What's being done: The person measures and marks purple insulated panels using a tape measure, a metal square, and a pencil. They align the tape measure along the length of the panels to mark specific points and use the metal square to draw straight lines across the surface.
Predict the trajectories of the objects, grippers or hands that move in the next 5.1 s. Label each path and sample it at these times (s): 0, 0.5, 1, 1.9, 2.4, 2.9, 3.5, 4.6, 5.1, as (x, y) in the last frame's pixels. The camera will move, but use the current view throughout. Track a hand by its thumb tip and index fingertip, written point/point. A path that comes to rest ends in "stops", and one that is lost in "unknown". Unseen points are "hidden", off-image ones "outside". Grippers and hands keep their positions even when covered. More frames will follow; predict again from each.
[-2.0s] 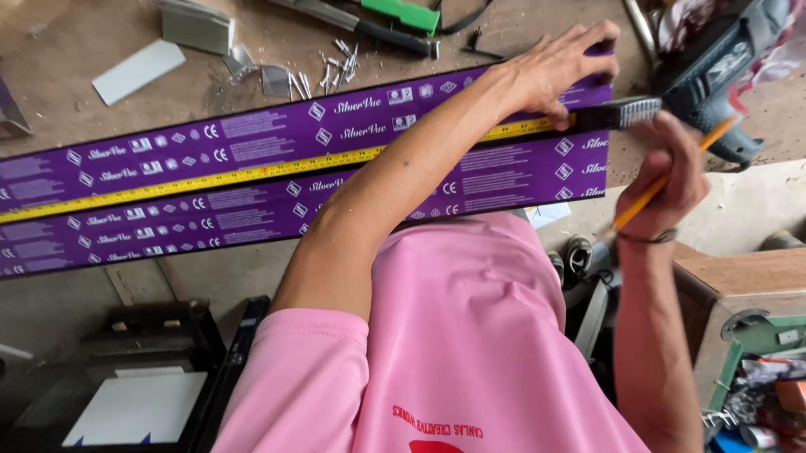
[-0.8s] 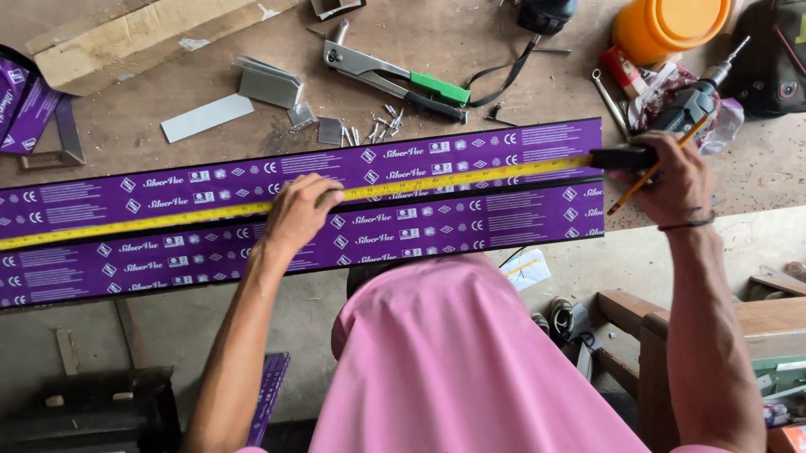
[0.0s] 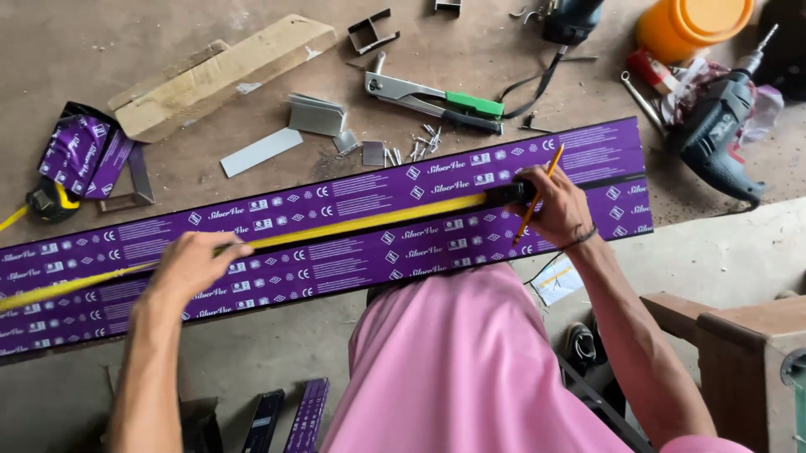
black tape measure: (510, 194) (498, 235) (551, 246) (556, 100) (604, 81) (604, 81) hidden hidden hidden
yellow pencil: (539, 194) (523, 236) (581, 249) (589, 99) (641, 114) (681, 234) (695, 245) (629, 206) (626, 204)
metal try square: (136, 186) (136, 186) (136, 186) (136, 186) (237, 150) (175, 157) (505, 190) stops
left hand: (248, 253)/(246, 249) (407, 253)/(405, 261) (453, 257)/(453, 262) (321, 184)/(317, 177) (255, 161)/(234, 153) (190, 183)/(179, 170) (503, 206)/(506, 182) (493, 203)/(503, 177) (493, 201)/(504, 178)
right hand: (505, 207)/(520, 178) (494, 246)/(503, 224) (546, 253)/(558, 233) (550, 115)/(568, 84) (623, 97)/(636, 66) (687, 197)/(697, 178) (680, 207)/(652, 199) (596, 192)/(586, 192) (591, 193)/(580, 190)

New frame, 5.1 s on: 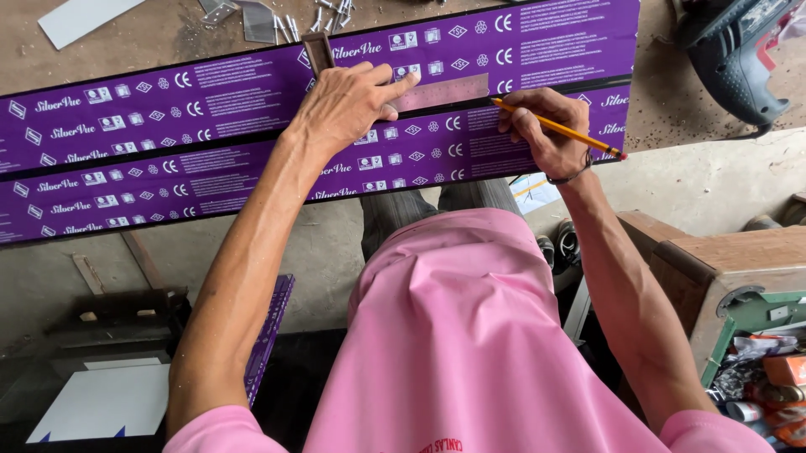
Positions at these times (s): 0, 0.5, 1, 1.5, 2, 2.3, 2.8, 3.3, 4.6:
yellow pencil: (558, 128) (556, 126) (555, 126) (554, 127) (553, 127) (552, 125) (553, 125) (567, 118) (577, 119)
right hand: (516, 108)/(505, 101) (520, 104)/(503, 105) (522, 106)/(503, 105) (522, 105)/(502, 105) (523, 103)/(503, 106) (521, 104)/(502, 105) (518, 102)/(502, 105) (529, 95)/(514, 100) (534, 92)/(526, 82)

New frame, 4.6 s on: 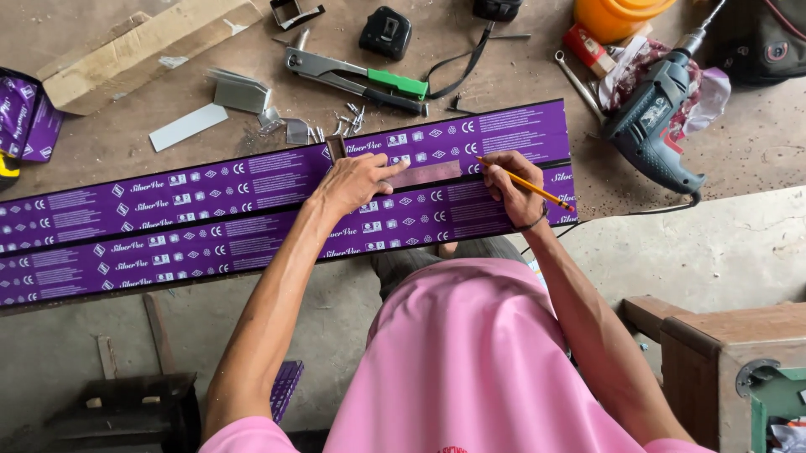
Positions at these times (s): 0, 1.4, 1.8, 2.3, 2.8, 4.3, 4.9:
black tape measure: (385, 33) (385, 33) (385, 33) (385, 33) (385, 33) (403, 18) (466, 254)
yellow pencil: (525, 184) (527, 182) (529, 183) (528, 180) (528, 180) (641, 256) (507, 254)
metal try square: (397, 176) (398, 176) (398, 176) (399, 175) (276, 63) (305, 93) (305, 93)
left hand: (395, 188)/(408, 164) (395, 189)/(408, 166) (395, 188)/(409, 166) (396, 185)/(406, 166) (284, 84)/(271, 64) (424, 39)/outside (458, 241)/(464, 205)
right hand: (490, 166)/(484, 160) (490, 166)/(484, 160) (490, 167)/(485, 160) (490, 165)/(485, 160) (493, 164)/(488, 159) (617, 217)/(614, 190) (467, 268)/(461, 237)

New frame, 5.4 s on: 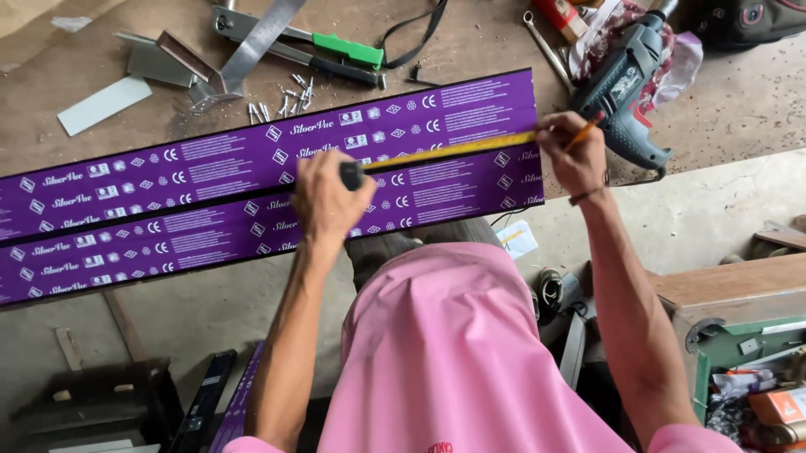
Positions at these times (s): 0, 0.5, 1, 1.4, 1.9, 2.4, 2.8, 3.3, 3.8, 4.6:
black tape measure: (349, 175) (313, 175) (313, 173) (314, 175) stops
yellow pencil: (583, 132) (572, 121) (577, 125) (626, 170) (557, 154) (573, 178) (567, 183) stops
left hand: (362, 179)/(350, 170) (333, 176)/(315, 174) stops
right hand: (536, 133)/(535, 125) (529, 127)/(531, 117) (530, 125)/(537, 110) (626, 134)/(583, 127) (534, 129)/(537, 123) (577, 134)/(559, 122) (567, 158)/(548, 141) (561, 159)/(545, 147) stops

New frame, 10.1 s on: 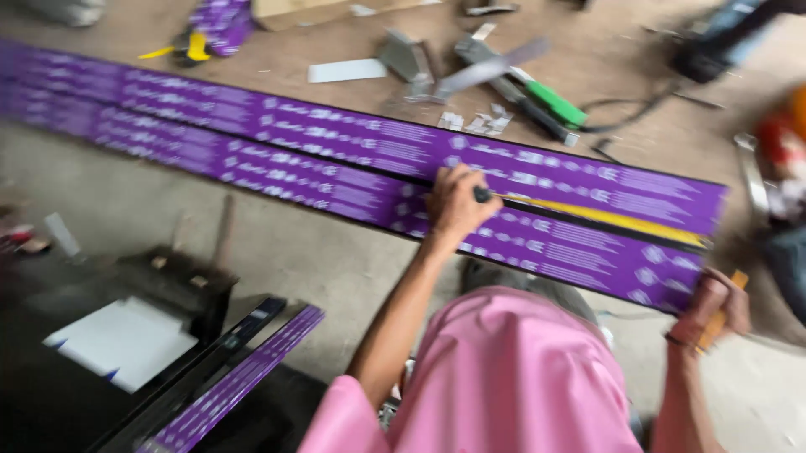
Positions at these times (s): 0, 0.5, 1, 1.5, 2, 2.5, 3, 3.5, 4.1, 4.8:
black tape measure: (479, 194) (482, 191) (480, 191) (481, 191) (481, 190) (496, 199) (607, 175) (712, 116) (716, 116) (737, 111)
yellow pencil: (720, 312) (724, 312) (725, 312) (725, 312) (746, 303) (748, 264) (652, 211) (743, 143) (754, 151) hidden
metal try square: (462, 79) (462, 79) (462, 79) (462, 79) (462, 79) (462, 79) (462, 79) (479, 72) (484, 53) (540, 189)
left hand: (494, 199)/(483, 191) (496, 200)/(484, 192) (495, 198)/(483, 192) (495, 198)/(483, 192) (495, 197)/(484, 191) (515, 208)/(501, 202) (590, 143)/(589, 151) (483, 85)/(478, 43) (487, 72)/(486, 48) (554, 191)/(543, 195)
right hand: (714, 283)/(707, 266) (725, 279)/(714, 268) (725, 279)/(714, 267) (724, 278)/(714, 266) (727, 264)/(741, 249) (706, 243)/(718, 242) (598, 208)/(629, 158) (707, 137)/(746, 94) (719, 135)/(755, 102) (596, 271)/(582, 246)

